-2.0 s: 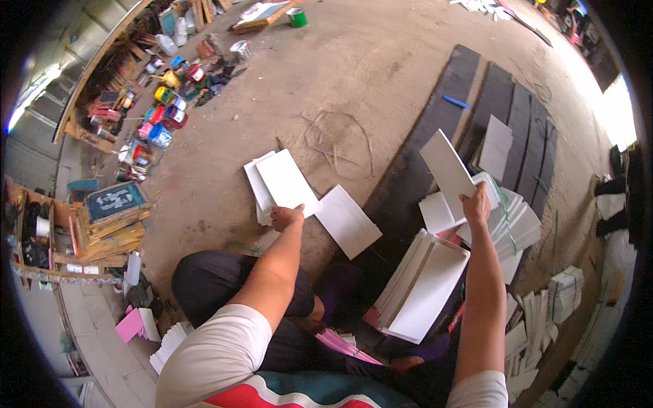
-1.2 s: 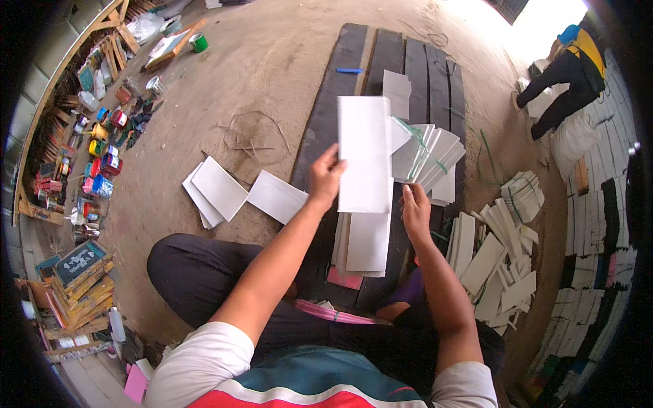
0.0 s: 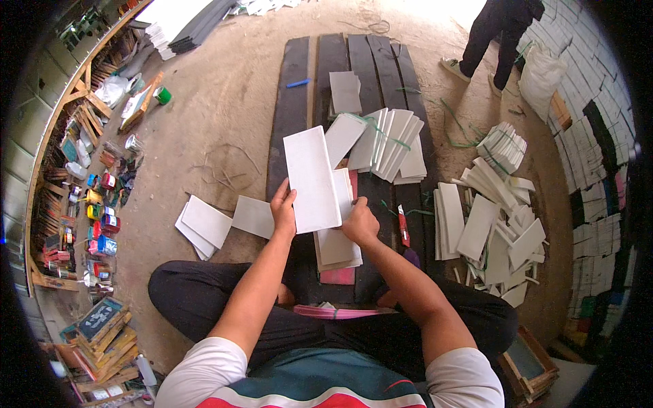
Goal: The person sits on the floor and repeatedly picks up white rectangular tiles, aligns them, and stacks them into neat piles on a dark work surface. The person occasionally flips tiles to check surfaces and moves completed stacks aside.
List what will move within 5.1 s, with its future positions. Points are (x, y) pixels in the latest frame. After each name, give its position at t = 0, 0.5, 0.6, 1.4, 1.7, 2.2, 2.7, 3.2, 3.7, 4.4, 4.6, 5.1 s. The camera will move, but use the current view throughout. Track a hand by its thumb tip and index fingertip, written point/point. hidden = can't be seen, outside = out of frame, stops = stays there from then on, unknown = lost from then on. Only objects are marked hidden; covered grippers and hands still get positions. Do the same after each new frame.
white rectangular tile: (312, 181) (325, 186) (323, 187) (338, 197) (342, 194) (360, 204) (339, 218) (339, 218) (339, 220) (339, 220) (339, 220) hidden
white rectangular tile: (340, 217) (343, 212) (343, 213) (480, 206) (489, 223) stops
white rectangular tile: (341, 140) (341, 140) (341, 140) (341, 140) (341, 140) (341, 140) (341, 140) (341, 140) (334, 147) (349, 118) (335, 191) (342, 217)
left hand: (296, 190)/(289, 177) (307, 196)/(301, 186) (307, 197)/(301, 187) (317, 204)/(314, 190) (320, 202)/(316, 188) (316, 206)/(309, 194) (316, 207)/(315, 199) (324, 209)/(314, 196) (334, 219)/(314, 199) (336, 218)/(316, 198) (336, 214)/(319, 194) (330, 216)/(313, 195)
right hand: (345, 220)/(358, 205) (341, 217)/(353, 210) (340, 217)/(352, 208) (474, 211)/(472, 213) (392, 174)/(390, 173) (371, 188)/(384, 168) (348, 205)/(360, 186) (349, 207)/(361, 191) (347, 156)/(357, 162) (360, 135)/(360, 134) (358, 209)/(347, 195) (355, 217)/(365, 194)

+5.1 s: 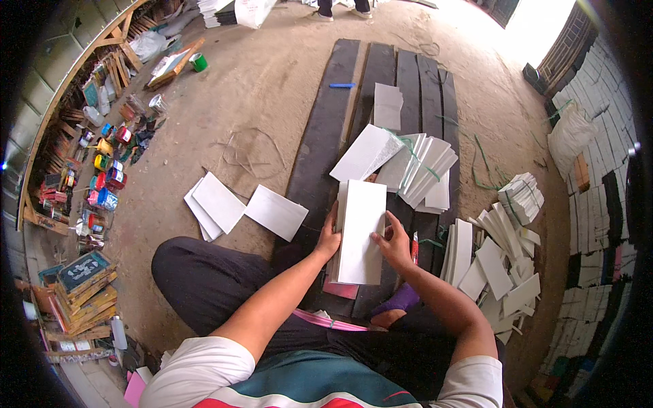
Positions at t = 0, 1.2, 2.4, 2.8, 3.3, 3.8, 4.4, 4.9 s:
white rectangular tile: (361, 155) (363, 149) (359, 232) (356, 228) (355, 219) (353, 209) stops
white rectangular tile: hidden hidden (371, 159) (371, 159) (371, 159) (373, 164) (406, 208) (363, 226)
left hand: (349, 228)/(336, 203) (346, 241)/(331, 215) (346, 233)/(336, 209) (339, 220)/(338, 206) (352, 235)/(339, 210) (350, 240)/(339, 213) (352, 233)/(337, 208) (347, 224)/(343, 204)
right hand: (373, 234)/(388, 215) (359, 179)/(339, 162) (372, 210)/(392, 195) (370, 208)/(390, 194) (381, 194)/(386, 195) (379, 171)/(380, 179) (407, 193)/(412, 175) (374, 214)/(397, 206)

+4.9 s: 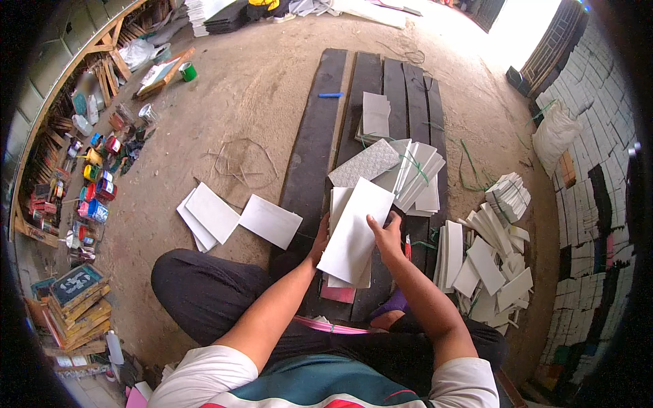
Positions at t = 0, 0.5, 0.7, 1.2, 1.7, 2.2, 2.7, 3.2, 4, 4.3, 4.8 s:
white rectangular tile: (356, 231) (354, 236) (354, 236) (354, 238) (349, 243) (349, 243) (349, 243) hidden hidden hidden hidden
white rectangular tile: (364, 164) (364, 164) (364, 164) (364, 164) (364, 166) (372, 153) (383, 198) (344, 235) (356, 237) stops
right hand: (366, 219)/(388, 210) (367, 221)/(375, 205) (368, 221)/(377, 205) (366, 224)/(378, 207) (364, 185)/(364, 194) (384, 156)/(381, 159) (391, 194)/(387, 188) (350, 256)/(351, 227) (342, 261)/(348, 231) (369, 217)/(373, 210) (359, 172)/(360, 180)

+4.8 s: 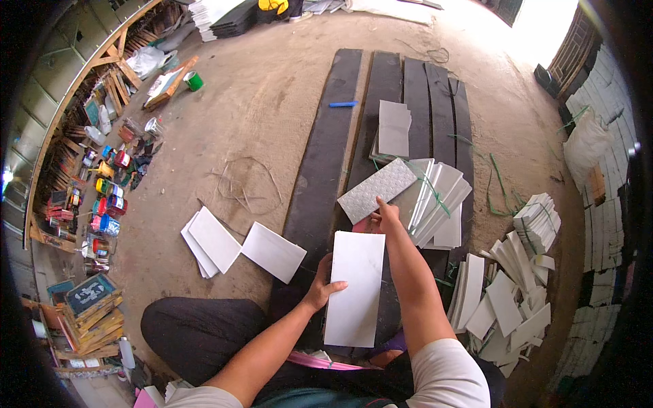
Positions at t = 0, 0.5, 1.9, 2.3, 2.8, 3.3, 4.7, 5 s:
white rectangular tile: (377, 191) (374, 185) (357, 287) (362, 282) (359, 278) (353, 301) stops
white rectangular tile: hidden hidden (404, 203) (404, 203) (404, 203) (406, 195) (346, 269) (365, 258)
left hand: (347, 284)/(336, 253) (349, 277)/(338, 247) (348, 261)/(337, 237) (347, 261)/(343, 241) (340, 259)/(342, 241) (344, 277)/(338, 247) (345, 266)/(340, 238) (346, 261)/(341, 239)
right hand: (377, 196)/(378, 204) (398, 185)/(398, 188) (360, 250)/(376, 219) (346, 257)/(363, 221) (345, 256)/(361, 221) (397, 212)/(407, 217) (328, 303)/(356, 279) (371, 265)/(403, 234)

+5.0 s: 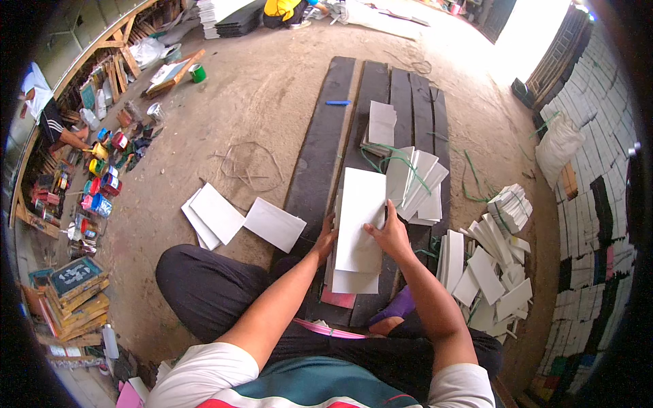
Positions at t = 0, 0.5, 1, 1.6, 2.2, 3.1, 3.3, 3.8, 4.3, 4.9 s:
white rectangular tile: (360, 220) (357, 238) (363, 241) (354, 243) (354, 243) hidden hidden hidden hidden hidden
white rectangular tile: (398, 176) (398, 176) (398, 176) (399, 168) (403, 168) (353, 242) (355, 243) (356, 238) stops
left hand: (343, 227)/(335, 213) (339, 225)/(337, 214) (342, 225)/(340, 214) (340, 239)/(336, 216) (344, 239)/(337, 215) (346, 223)/(342, 211) (348, 224)/(349, 213) (343, 225)/(337, 214) stops
right hand: (366, 225)/(392, 200) (366, 247)/(386, 214) (365, 248)/(387, 216) (388, 195)/(399, 188) (402, 195)/(408, 196) (344, 295)/(349, 273) (332, 265)/(346, 226) (338, 259)/(354, 228) (335, 260)/(356, 229) (346, 250)/(363, 235)

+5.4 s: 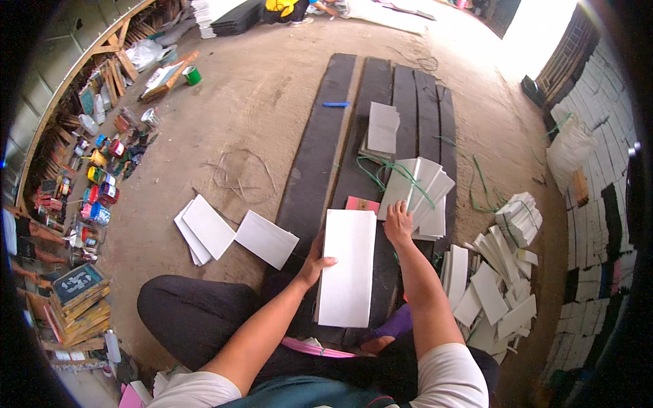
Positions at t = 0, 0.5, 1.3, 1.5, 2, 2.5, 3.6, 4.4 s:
white rectangular tile: (398, 188) (397, 179) (371, 276) (349, 273) stops
white rectangular tile: hidden hidden (406, 185) (406, 185) (406, 185) (406, 185) (402, 196) (423, 216)
left hand: (335, 261)/(330, 231) (336, 262)/(330, 231) (342, 252)/(333, 225) (340, 247)/(330, 222) (336, 252)/(340, 232) (335, 256)/(327, 222) (334, 261)/(327, 229) (339, 248)/(330, 215)
right hand: (389, 218)/(392, 205) (403, 203)/(403, 192) (384, 206)/(387, 201) (351, 207)/(356, 202) (348, 209)/(352, 203) (358, 199)/(364, 200) (403, 210)/(407, 214) (439, 223)/(447, 217)

